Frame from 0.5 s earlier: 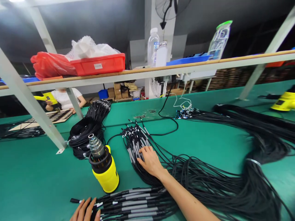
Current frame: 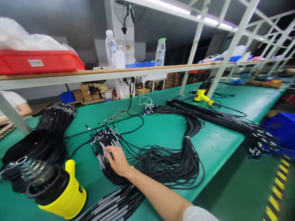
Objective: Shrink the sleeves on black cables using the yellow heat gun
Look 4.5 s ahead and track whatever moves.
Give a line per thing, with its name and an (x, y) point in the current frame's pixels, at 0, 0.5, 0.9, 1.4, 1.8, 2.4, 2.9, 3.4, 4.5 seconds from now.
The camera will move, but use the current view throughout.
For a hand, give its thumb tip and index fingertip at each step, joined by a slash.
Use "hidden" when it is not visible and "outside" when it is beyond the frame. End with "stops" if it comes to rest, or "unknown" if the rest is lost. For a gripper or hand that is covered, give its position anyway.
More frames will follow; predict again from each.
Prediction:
small bunch of black cables with grey sleeves: (111, 207) (111, 207) (111, 207) outside (104, 217) outside outside outside outside
right hand: (107, 155)/(104, 150) (100, 178)/(98, 163) (101, 174)/(96, 164) (99, 188)/(98, 181) outside/(90, 212) outside/(87, 219) outside/(87, 220) (90, 217)/(96, 218) outside

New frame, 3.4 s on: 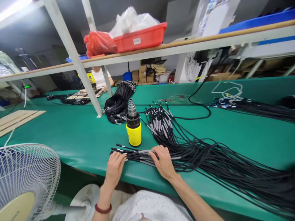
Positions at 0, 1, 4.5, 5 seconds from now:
small bunch of black cables with grey sleeves: (147, 158) (145, 151) (152, 154) (147, 157)
left hand: (123, 156)/(126, 156) (112, 167)/(109, 172) (129, 159)/(125, 157) (123, 161)/(124, 148)
right hand: (150, 149)/(151, 154) (140, 164)/(138, 166) (137, 152)/(135, 156) (144, 166)/(145, 169)

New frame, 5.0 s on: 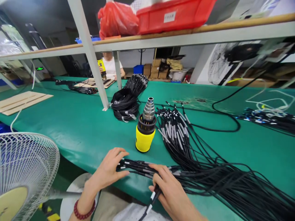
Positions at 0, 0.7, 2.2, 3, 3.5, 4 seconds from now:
small bunch of black cables with grey sleeves: (159, 173) (157, 175) (154, 175) (156, 178) (152, 176) (149, 176)
left hand: (127, 170)/(130, 155) (118, 167)/(124, 167) (127, 166)/(131, 164) unknown
right hand: (153, 183)/(154, 188) (153, 176)/(148, 172) (151, 168)/(153, 170) (154, 171)/(150, 169) (153, 165)/(149, 161) (150, 165)/(144, 158)

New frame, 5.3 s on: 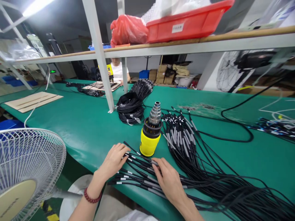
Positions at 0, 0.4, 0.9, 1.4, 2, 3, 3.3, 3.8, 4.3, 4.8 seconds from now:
small bunch of black cables with grey sleeves: (154, 179) (154, 171) (137, 166) (149, 173) (151, 176) (157, 172) (155, 173) (158, 180) (155, 179) (153, 177)
left hand: (127, 154)/(130, 154) (139, 159)/(139, 155) (135, 162)/(132, 160) (124, 147)/(125, 147) (131, 159)/(132, 157) (131, 187)/(129, 172) (130, 184)/(128, 181) (128, 172)/(129, 171) (121, 174)/(121, 172) (117, 168)/(118, 171)

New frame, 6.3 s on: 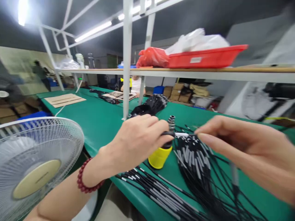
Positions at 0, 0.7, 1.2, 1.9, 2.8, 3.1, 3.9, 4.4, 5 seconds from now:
black cable with white and grey sleeves: (194, 135) (186, 115) (183, 116) stops
left hand: (176, 133)/(162, 135) (170, 108)/(162, 118) (168, 112)/(163, 118) (168, 109)/(163, 122) (168, 107)/(162, 119) (169, 110)/(163, 118) (168, 107)/(163, 120) (168, 108)/(165, 117) (169, 112)/(166, 114)

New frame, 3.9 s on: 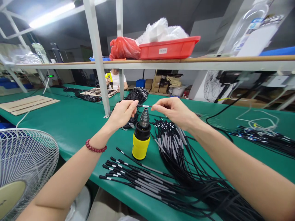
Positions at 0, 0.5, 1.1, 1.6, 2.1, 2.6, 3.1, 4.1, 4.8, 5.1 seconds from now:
black cable with white and grey sleeves: (151, 107) (151, 106) (152, 107) (152, 107) (152, 108) (152, 107) (152, 107) (154, 107) (153, 118) (153, 114)
left hand: (138, 100)/(135, 114) (138, 101)/(136, 110) (139, 105)/(137, 107) (140, 103)/(137, 111) (139, 103)/(137, 107) (139, 103)/(133, 110) (138, 98)/(130, 113) (139, 101)/(136, 109) (137, 107)/(128, 125) (138, 109)/(132, 122)
right hand: (152, 106)/(153, 113) (152, 106)/(154, 112) (152, 106)/(155, 112) (153, 107)/(154, 112) (153, 107)/(154, 113) (153, 106)/(153, 111) (153, 104)/(154, 115) (155, 104)/(155, 114) (155, 113)/(155, 127) (154, 111)/(155, 122)

